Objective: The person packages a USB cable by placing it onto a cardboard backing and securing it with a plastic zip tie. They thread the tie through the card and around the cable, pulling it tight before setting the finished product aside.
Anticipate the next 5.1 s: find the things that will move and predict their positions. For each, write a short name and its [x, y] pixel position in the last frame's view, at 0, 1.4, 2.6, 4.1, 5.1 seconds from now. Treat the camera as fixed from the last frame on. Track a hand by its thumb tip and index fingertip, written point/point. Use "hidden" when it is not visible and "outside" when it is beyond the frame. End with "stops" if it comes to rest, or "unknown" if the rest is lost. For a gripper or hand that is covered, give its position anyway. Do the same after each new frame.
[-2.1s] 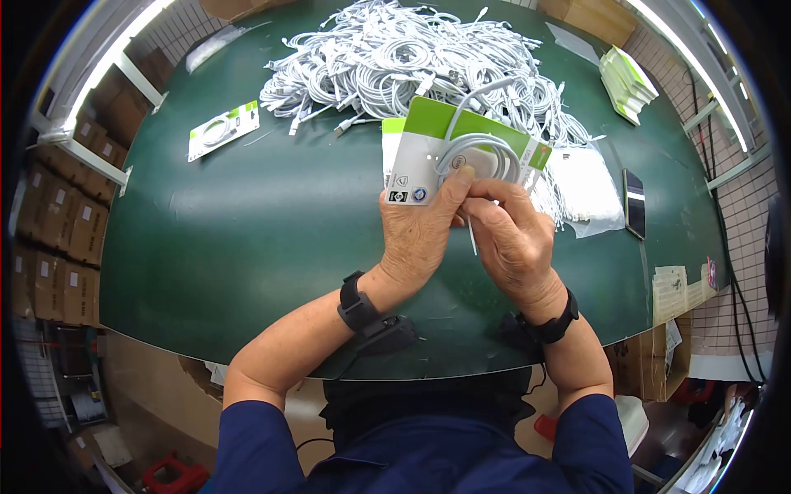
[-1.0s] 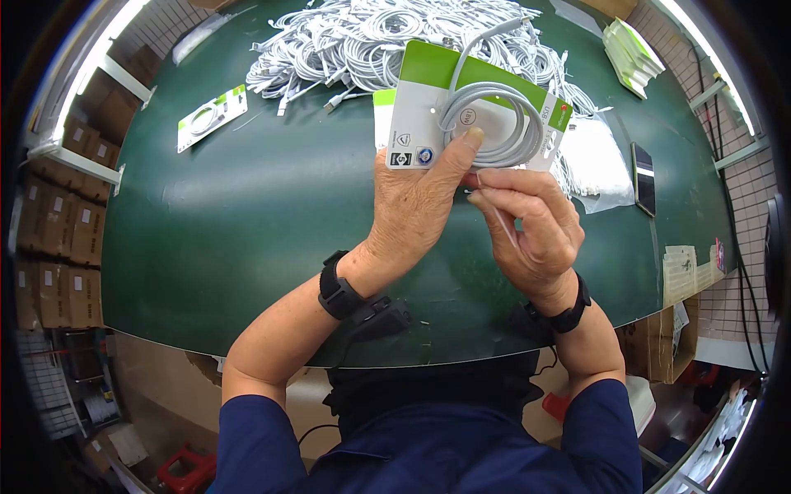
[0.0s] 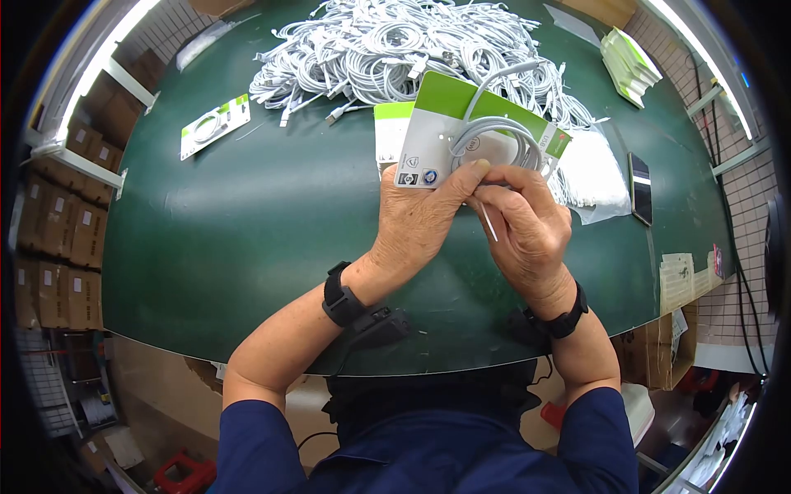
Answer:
white plastic zip tie: [488, 219] [480, 242] [501, 226] [492, 216] [491, 214]
left hand: [477, 169]/[477, 149] [471, 152]/[460, 128] [471, 160]/[467, 143] [485, 167]/[477, 148] [486, 170]/[480, 153]
right hand: [472, 195]/[484, 191] [472, 214]/[476, 206] [475, 207]/[491, 199] [499, 216]/[501, 208] [503, 197]/[506, 192]

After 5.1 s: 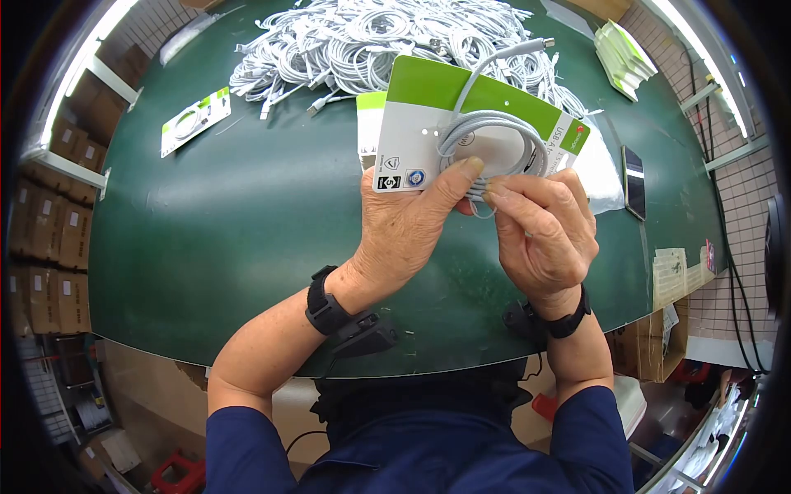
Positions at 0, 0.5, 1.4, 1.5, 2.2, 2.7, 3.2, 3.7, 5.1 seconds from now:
green and white cardboard backing card: [475, 130] [473, 138] [488, 137] [510, 151] [516, 175] [516, 182] [512, 181] [521, 199] [466, 206]
coiled white USB cable: [492, 152] [487, 157] [497, 155] [512, 172] [527, 204] [529, 204] [523, 203] [529, 231] [458, 227]
white plastic zip tie: [481, 211] [472, 206] [480, 195] [491, 211] [497, 231] [501, 229] [494, 227] hidden [487, 188]
left hand: [475, 163]/[469, 145] [470, 169]/[469, 155] [477, 155]/[470, 129] [490, 172]/[482, 142] [508, 206]/[508, 180] [511, 209]/[511, 178] [506, 207]/[504, 175] [516, 256]/[515, 187] [450, 228]/[450, 192]
right hand: [494, 192]/[497, 188] [487, 191]/[488, 185] [585, 138]/[578, 123] [564, 163]/[535, 142] [556, 162]/[493, 161] [547, 190]/[505, 173] [514, 206]/[489, 172] [485, 221]/[496, 157] [498, 169]/[503, 175]

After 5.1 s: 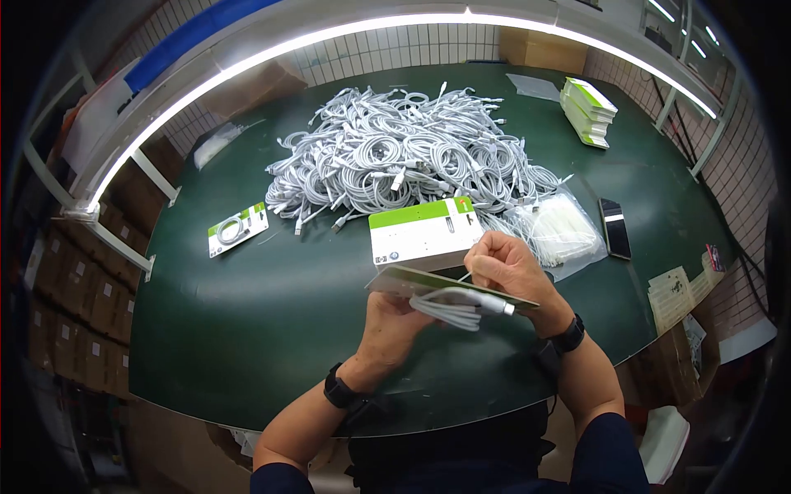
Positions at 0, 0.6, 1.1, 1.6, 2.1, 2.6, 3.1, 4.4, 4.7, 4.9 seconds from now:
green and white cardboard backing card: [451, 291] [425, 277] [441, 306] [447, 309] [437, 299] [430, 304] [429, 305] [446, 303] [463, 305] [468, 306]
coiled white USB cable: [447, 308] [432, 296] [447, 312] [441, 314] [436, 304] [430, 309] [429, 311] [437, 312] [454, 313] [458, 314]
white plastic zip tie: [466, 275] hidden hidden hidden hidden [423, 286] [424, 286] [438, 285] [455, 286] [457, 286]
left hand: [441, 309]/[439, 283] [426, 299]/[419, 278] [428, 304]/[408, 248] [427, 307]/[434, 278] [414, 309]/[428, 285] [408, 312]/[413, 301] [404, 311]/[413, 303] [413, 310]/[421, 305] [431, 311]/[440, 307] [436, 314]/[443, 309]
right hand: [471, 260]/[477, 263] [467, 282]/[462, 256] [468, 283]/[463, 270] [463, 300]/[451, 267] [452, 300]/[455, 289] [447, 303]/[455, 295] [446, 307]/[449, 296] [495, 254]/[501, 248] [502, 243]/[506, 244] [511, 234]/[513, 235]

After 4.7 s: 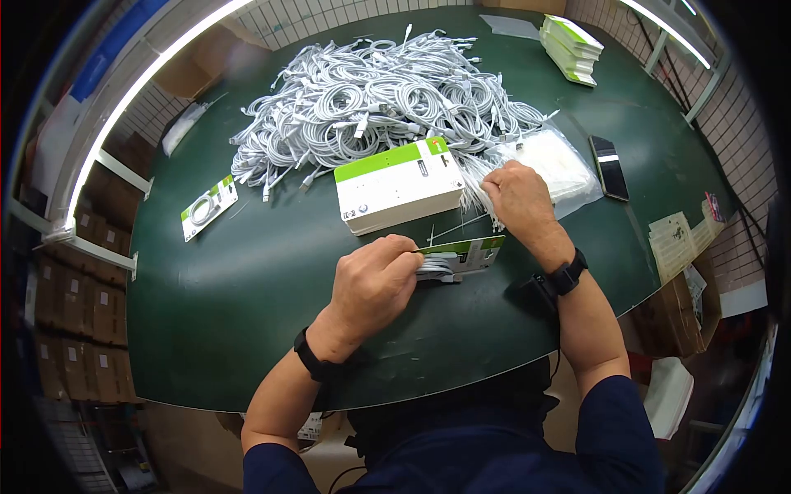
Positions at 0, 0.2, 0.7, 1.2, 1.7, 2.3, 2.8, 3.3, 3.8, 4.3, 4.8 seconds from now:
green and white cardboard backing card: [442, 257] [448, 258] [442, 269] [447, 276] [447, 280] [451, 285] [451, 286] [450, 284] [446, 282] [446, 281] [435, 285]
coiled white USB cable: [433, 267] [438, 268] [434, 279] [438, 283] [441, 288] [445, 291] [446, 293] [443, 291] [440, 292] [440, 292] [426, 296]
white plastic zip tie: [431, 236] [434, 236] [428, 247] [431, 252] [434, 254] [435, 268] [436, 272] hidden hidden hidden hidden
white plastic zip tie: hidden hidden [494, 168] [473, 222] [447, 210] [441, 233] [439, 235] [437, 266] [442, 305] [451, 307] [439, 247]
left hand: [408, 267]/[416, 261] [413, 269]/[420, 263] [407, 280]/[414, 274] [411, 283]/[417, 278] [414, 289]/[421, 282] [419, 293]/[424, 288] [417, 293]/[424, 290] [417, 291]/[423, 287] [410, 293]/[421, 288] [412, 290]/[420, 288] [403, 291]/[412, 277]
right hand: [485, 184]/[489, 186] [493, 174]/[496, 175] [495, 162]/[493, 167] [463, 194]/[458, 190] [454, 215]/[445, 212] [436, 224]/[439, 227] [432, 230]/[439, 233] [430, 257]/[434, 256] [432, 245]/[428, 262] [432, 259]/[428, 265] [446, 229]/[436, 224]

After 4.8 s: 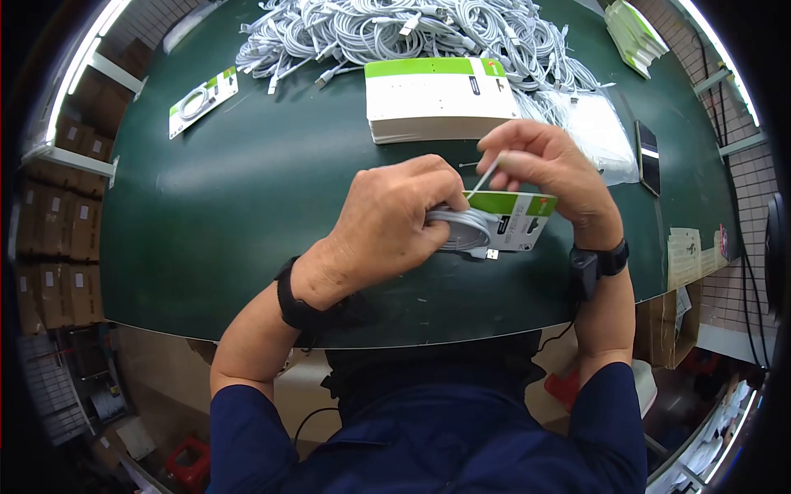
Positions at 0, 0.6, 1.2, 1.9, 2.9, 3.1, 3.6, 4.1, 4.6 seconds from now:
green and white cardboard backing card: [475, 220] [449, 217] [451, 224] [451, 226] [450, 226] [447, 222] [445, 203] [444, 199] [439, 202]
coiled white USB cable: [461, 230] [444, 219] [447, 225] [450, 227] [449, 226] [447, 222] [436, 209] stops
white plastic zip tie: [484, 177] [455, 151] [461, 168] [461, 160] [456, 161] [456, 158] [458, 205] [446, 197] [440, 184]
left hand: [433, 218]/[449, 203] [422, 201]/[434, 189] [425, 205]/[431, 194] [427, 208]/[436, 195] [426, 206]/[433, 185] [426, 198]/[438, 174] [412, 187]/[435, 168] [408, 182]/[433, 163] [406, 183]/[428, 170]
right hand: [500, 157]/[485, 149] [459, 208]/[462, 179] [449, 179]/[458, 178] [449, 168]/[455, 163] [448, 173]/[452, 168] [453, 169]/[450, 160] [455, 207]/[434, 194] [455, 222]/[441, 208] [456, 212]/[439, 209]

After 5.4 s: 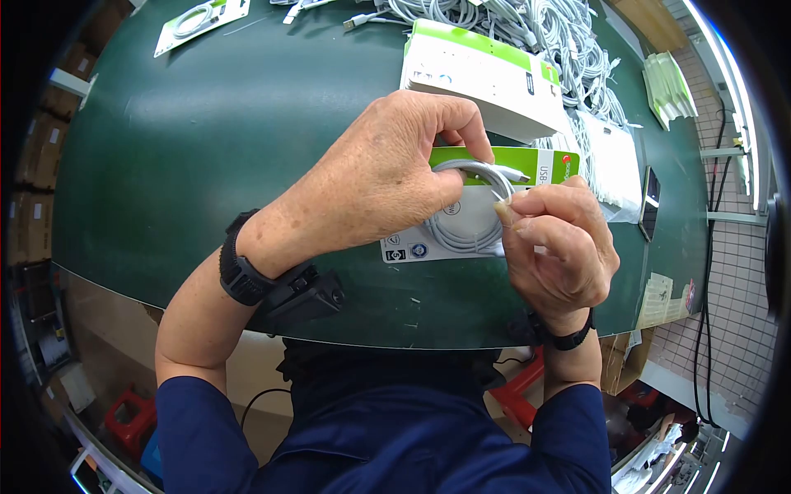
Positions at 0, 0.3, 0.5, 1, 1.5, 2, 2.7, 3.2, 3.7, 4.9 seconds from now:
green and white cardboard backing card: [477, 205] [476, 205] [475, 206] [475, 206] [475, 206] [471, 211] [509, 222] [510, 218] [505, 231] [500, 258]
coiled white USB cable: [470, 207] [467, 208] [467, 209] [466, 208] [464, 209] [462, 214] [482, 225] [485, 223] [482, 232] [479, 253]
white plastic zip tie: [502, 184] [500, 184] [499, 184] [497, 181] [495, 180] [482, 185] [488, 193] [478, 188] [490, 200] [494, 192]
left hand: [446, 171]/[470, 165] [449, 171]/[471, 164] [448, 170]/[468, 164] [446, 174]/[468, 166] [447, 174]/[467, 167] [450, 180]/[471, 172] [455, 191]/[488, 182] [456, 189]/[491, 179] [460, 204]/[490, 195] [472, 257]/[499, 230]
right hand: [500, 207]/[520, 225] [496, 207]/[515, 222] [496, 205]/[516, 222] [492, 200]/[519, 215] [492, 200]/[512, 210] [486, 216]/[494, 215] [564, 149]/[569, 135] [518, 243]/[510, 153] [480, 216]/[496, 188] [512, 186]/[516, 187]

